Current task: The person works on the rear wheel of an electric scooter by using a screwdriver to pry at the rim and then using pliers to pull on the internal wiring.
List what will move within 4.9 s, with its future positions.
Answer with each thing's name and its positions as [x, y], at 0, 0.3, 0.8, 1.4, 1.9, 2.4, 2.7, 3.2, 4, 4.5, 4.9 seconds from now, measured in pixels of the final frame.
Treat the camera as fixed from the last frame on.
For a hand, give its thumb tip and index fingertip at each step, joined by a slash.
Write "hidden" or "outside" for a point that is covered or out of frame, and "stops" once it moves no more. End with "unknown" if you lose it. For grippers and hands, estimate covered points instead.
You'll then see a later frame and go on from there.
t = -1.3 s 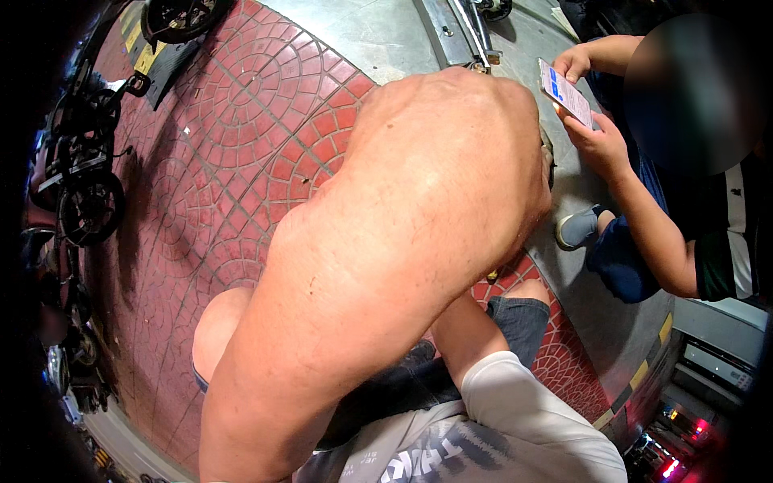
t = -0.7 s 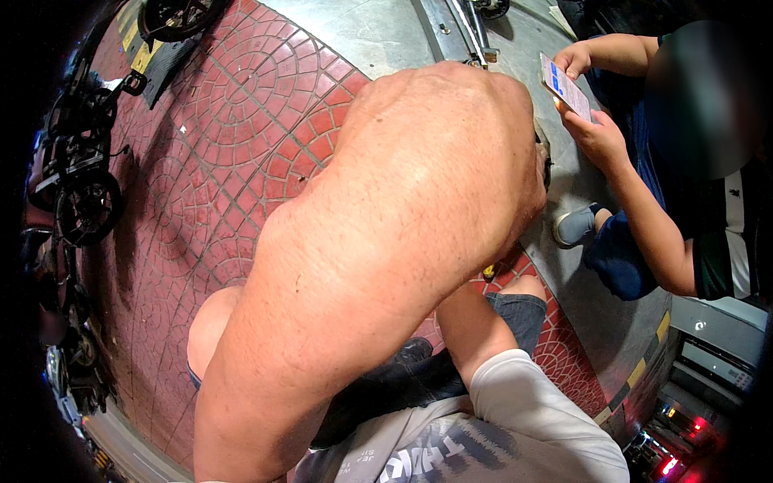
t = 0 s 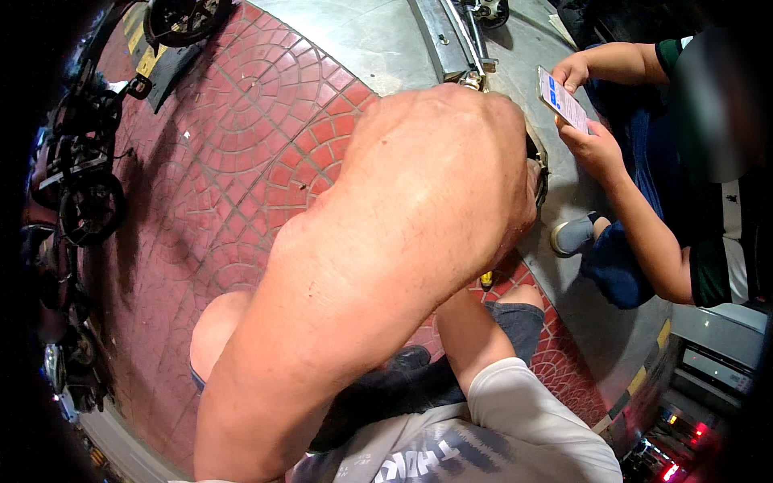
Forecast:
left hand: [503, 163]/[476, 158] [519, 173]/[490, 164] [504, 190]/[480, 188] [503, 187]/[479, 180] [535, 199]/[495, 176] [514, 200]/[496, 186] [518, 200]/[499, 183] [520, 193]/[481, 170] [511, 160]/[487, 151] [522, 158]/[479, 141] [481, 147]/[466, 136]
right hand: [425, 226]/[432, 234] [438, 240]/[446, 245] [407, 240]/[416, 237] [412, 263]/[413, 266] [400, 262]/[405, 258] [413, 261]/[408, 265] [413, 257]/[410, 260] [400, 257]/[401, 256] [422, 242]/[418, 235] [426, 252]/[427, 252] [442, 250]/[451, 249]

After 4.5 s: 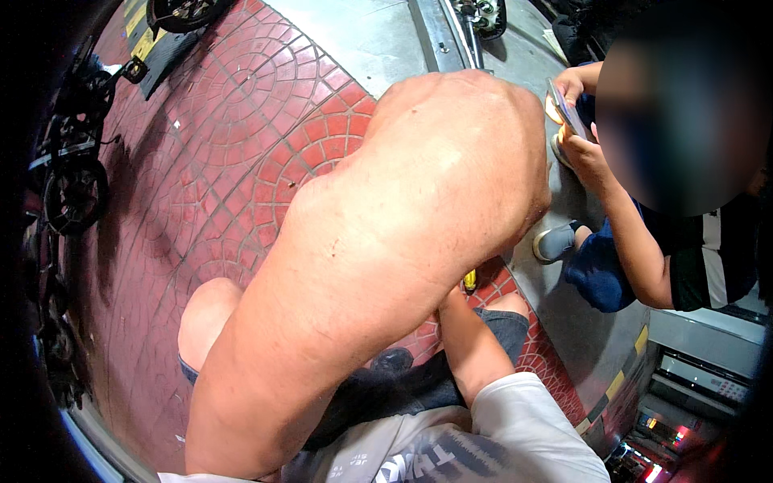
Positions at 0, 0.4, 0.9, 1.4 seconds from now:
left hand: [531, 166]/[492, 148] [493, 153]/[477, 142] [507, 130]/[496, 126] [504, 116]/[483, 116]
right hand: [412, 255]/[412, 255] [427, 253]/[435, 253] [407, 274]/[437, 272] [416, 274]/[420, 265]

